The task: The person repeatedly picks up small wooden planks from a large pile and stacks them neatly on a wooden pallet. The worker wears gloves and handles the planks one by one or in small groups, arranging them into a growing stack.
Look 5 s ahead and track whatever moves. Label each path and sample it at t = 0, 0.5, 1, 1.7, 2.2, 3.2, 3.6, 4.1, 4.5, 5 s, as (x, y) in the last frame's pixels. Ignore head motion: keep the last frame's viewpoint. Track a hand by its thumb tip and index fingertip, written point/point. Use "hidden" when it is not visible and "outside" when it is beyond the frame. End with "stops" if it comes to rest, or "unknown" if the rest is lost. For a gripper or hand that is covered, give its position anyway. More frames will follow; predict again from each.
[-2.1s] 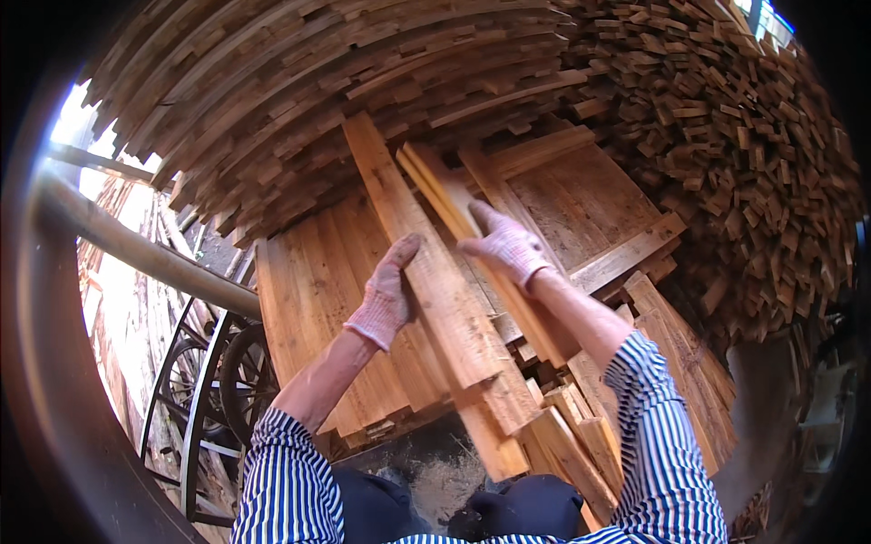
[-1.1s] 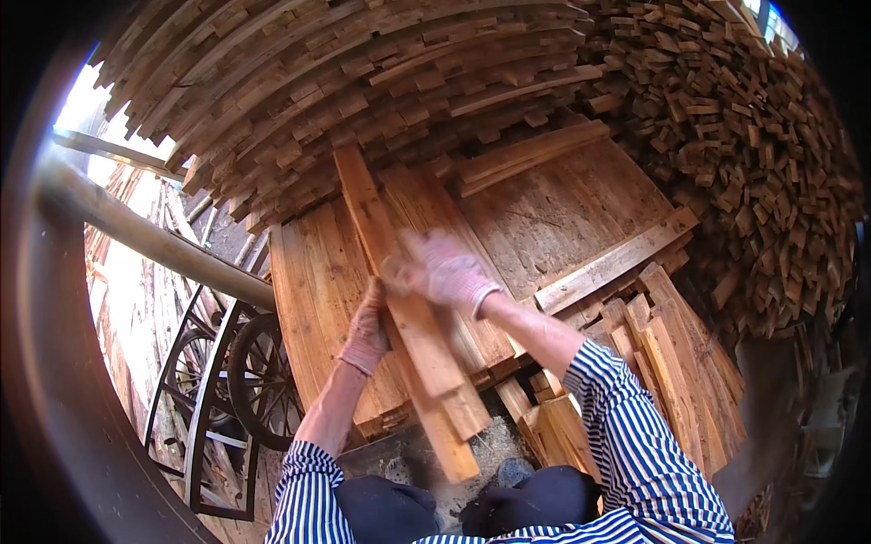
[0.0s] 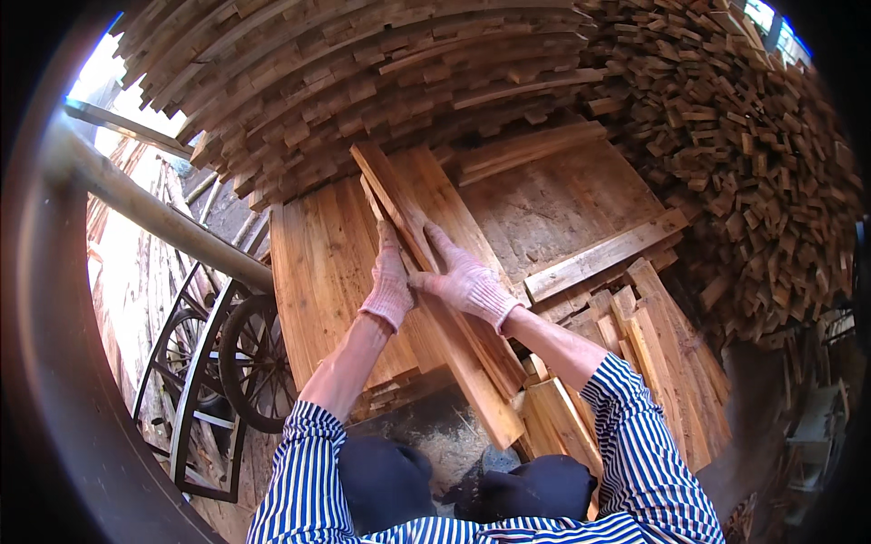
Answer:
bundle of wooden planks: (433, 279) (518, 216) (510, 230) (501, 237) stops
bundle of wooden planks: hidden hidden hidden hidden (596, 447) (575, 477) (559, 462) (612, 421) (761, 286) (633, 244)
left hand: (379, 222)/(406, 227) (373, 225)/(325, 204) (297, 275)/(285, 293) (293, 267)/(266, 262) (534, 455)/(550, 438) (567, 442)/(568, 449) (556, 473)/(558, 489) (592, 473)/(600, 457) (726, 363)/(701, 266) (633, 244)/(611, 209)
right hand: (416, 281)/(438, 226) (499, 216)/(508, 182) (489, 202)/(488, 182) (473, 195)/(487, 168) (586, 481)/(635, 457) (578, 496)/(599, 466) (577, 489)/(587, 460) (613, 467)/(613, 443) (745, 406)/(757, 328) (696, 292)/(674, 262)

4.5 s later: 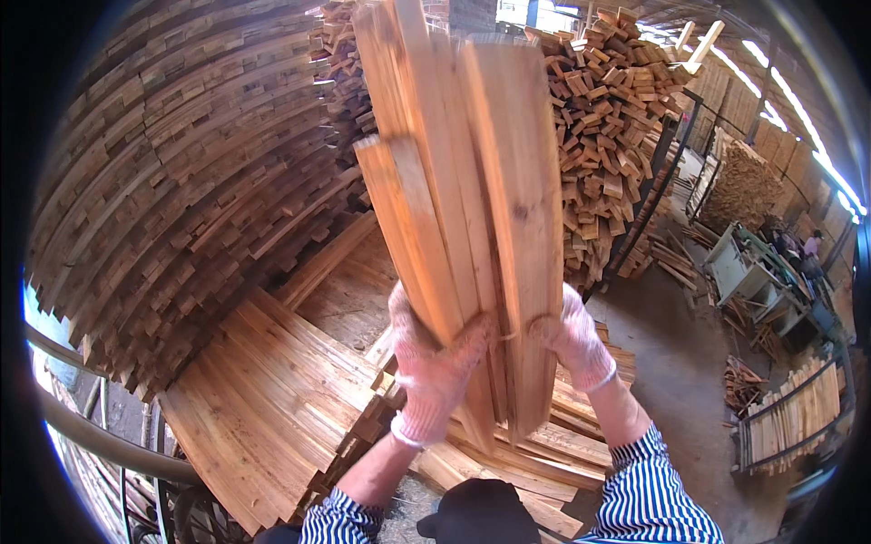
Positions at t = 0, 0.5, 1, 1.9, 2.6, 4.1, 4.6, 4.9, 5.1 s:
bundle of wooden planks: (476, 252) (385, 293) (298, 388) (312, 390) (319, 384) (367, 280) (361, 302) stops
left hand: (486, 319)/(423, 276) (376, 295)/(363, 281) (254, 388)/(277, 373) (264, 367)/(276, 360) (284, 350)/(307, 347) (358, 328)/(323, 311) (353, 342)/(318, 319) (359, 328)/(327, 305) (345, 293)/(323, 279)
right hand: (531, 332)/(511, 276) (446, 293)/(429, 284) (327, 337)/(326, 294) (304, 366)/(303, 338) (332, 314)/(326, 299) (366, 294)/(360, 271) (374, 277)/(376, 258) (458, 293)/(476, 294) (430, 292)/(437, 285)

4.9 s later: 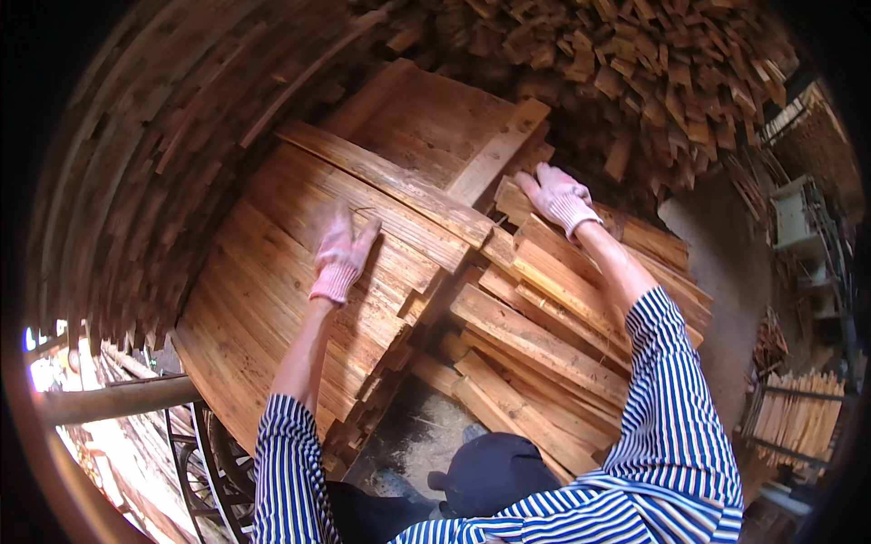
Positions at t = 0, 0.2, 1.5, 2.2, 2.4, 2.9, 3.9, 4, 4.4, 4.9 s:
bundle of wooden planks: (395, 184) (391, 189) (423, 207) (423, 207) (423, 207) (423, 207) hidden hidden hidden hidden
pair of wooden planks: hidden hidden (606, 317) (645, 314) (657, 302) (469, 343) (366, 241) (356, 252) (356, 260) (303, 297)
small bunch of wooden planks: hidden hidden hidden (596, 296) (596, 296) (599, 304) (405, 141) (404, 137) (418, 159) (402, 170)
left hand: (389, 222)/(347, 192) (371, 175)/(341, 159) (415, 255)/(451, 250) (577, 354)/(583, 347) (613, 320)/(611, 305) (459, 338)/(478, 298) (295, 193)/(329, 202) (292, 216)/(325, 209) (290, 214)/(324, 211) (271, 213)/(294, 238)
right hand: (526, 179)/(548, 182) (488, 175)/(498, 164) (584, 352)/(616, 279) (637, 326)/(644, 284) (632, 314)/(653, 279) (599, 326)/(619, 287) (401, 159)/(390, 113) (389, 142)/(387, 111) (388, 137)/(393, 111) (585, 272)/(598, 231)

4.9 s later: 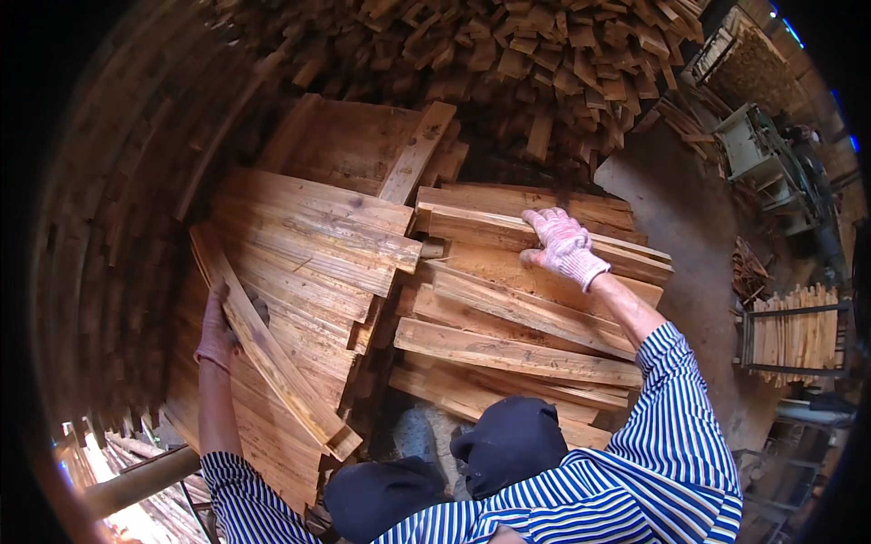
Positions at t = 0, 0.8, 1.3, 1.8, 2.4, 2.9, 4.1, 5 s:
bundle of wooden planks: (544, 234) (499, 101) (485, 175) (434, 226) (389, 294) (390, 299) (345, 331) (341, 338)
small bunch of wooden planks: (517, 354) (517, 354) (517, 354) hidden hidden hidden (528, 358) (390, 150)
left hand: (218, 277)/(244, 294) (470, 134)/(473, 89) (419, 80)/(416, 77) (316, 126)/(345, 129) (255, 243)/(284, 234) (261, 227)/(293, 225) (471, 369)/(470, 365) (348, 196)/(293, 188)
right hand: (526, 259)/(531, 214) (608, 193)/(551, 160) (679, 267)/(693, 239) (453, 249)/(447, 188) (353, 159)/(345, 136) (345, 168)/(339, 147) (533, 373)/(520, 348) (378, 169)/(366, 124)

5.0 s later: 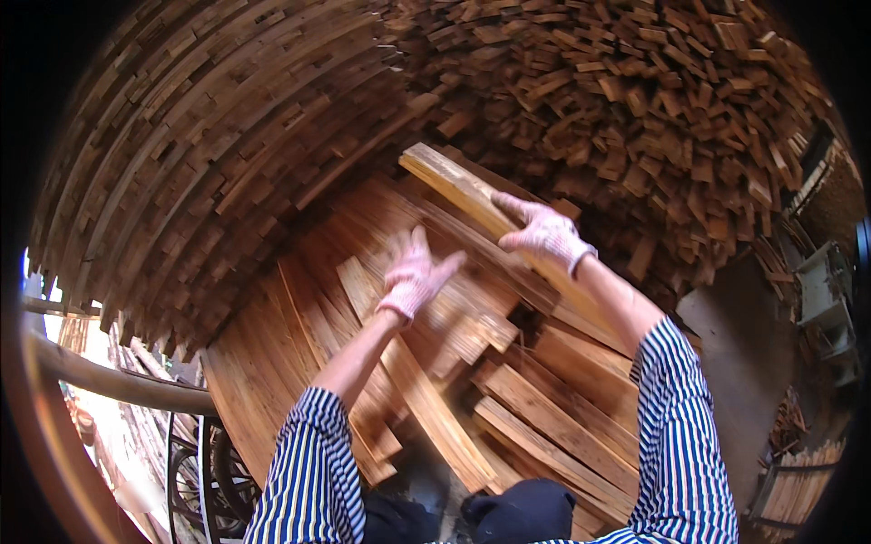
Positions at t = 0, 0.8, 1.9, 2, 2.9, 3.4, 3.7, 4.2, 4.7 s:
small bunch of wooden planks: (517, 234) (471, 238) (452, 220) (452, 220) hidden hidden hidden hidden hidden
narrow wooden planks: hidden hidden (409, 298) (426, 271) (489, 220) hidden hidden hidden hidden
wooden plank: hidden hidden hidden hidden hidden (560, 321) (597, 413) (544, 467) hidden
bundle of wooden planks: hidden hidden hidden hidden hidden (565, 506) (555, 502) (533, 491) (580, 454)
left hand: (463, 259)/(413, 229) (427, 301)/(385, 258) (367, 252)/(358, 237) (383, 262)/(362, 240) (330, 318)/(291, 319) (512, 272)/(543, 228) (534, 442)/(520, 456) (515, 471)/(511, 470) (556, 467)/(555, 447)
right hand: (502, 247)/(501, 200) (430, 246)/(435, 207) (403, 335)/(408, 269) (419, 304)/(423, 245) (487, 234)/(482, 205) (540, 368)/(561, 285) (593, 452)/(608, 408) (541, 503)/(564, 471) (578, 498)/(589, 455)

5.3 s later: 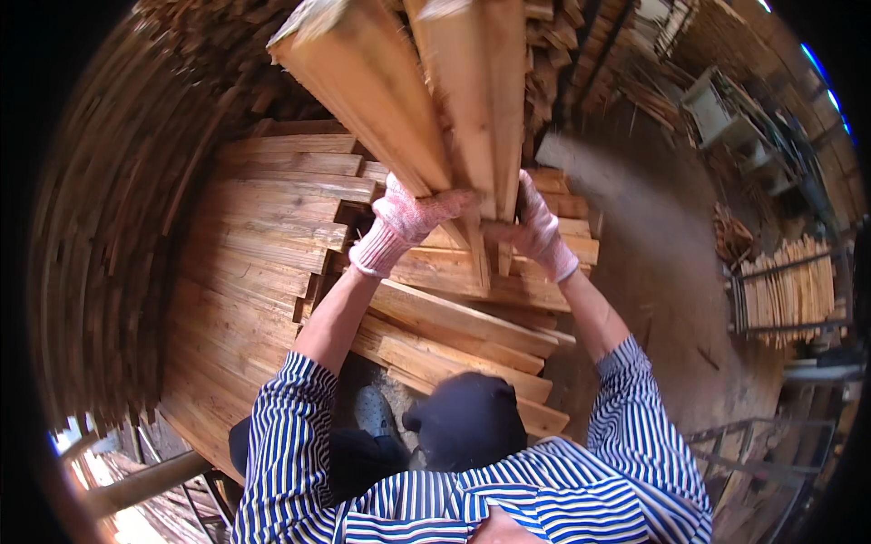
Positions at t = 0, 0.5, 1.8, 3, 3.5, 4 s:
bundle of wooden planks: (442, 143) (298, 189) (267, 192) (276, 190) hidden hidden
narrow wooden plank: hidden hidden hidden (309, 207) (370, 243) (467, 242)
left hand: (470, 196)/(449, 145) (267, 194)/(275, 181) (236, 196)/(269, 180) (255, 180)/(297, 172) (341, 200)/(323, 171) (397, 206)/(378, 191)
right hand: (480, 221)/(508, 162) (328, 154)/(337, 110) (283, 213)/(270, 180) (303, 234)/(306, 187) (359, 223)/(399, 218) (451, 268)/(479, 209)

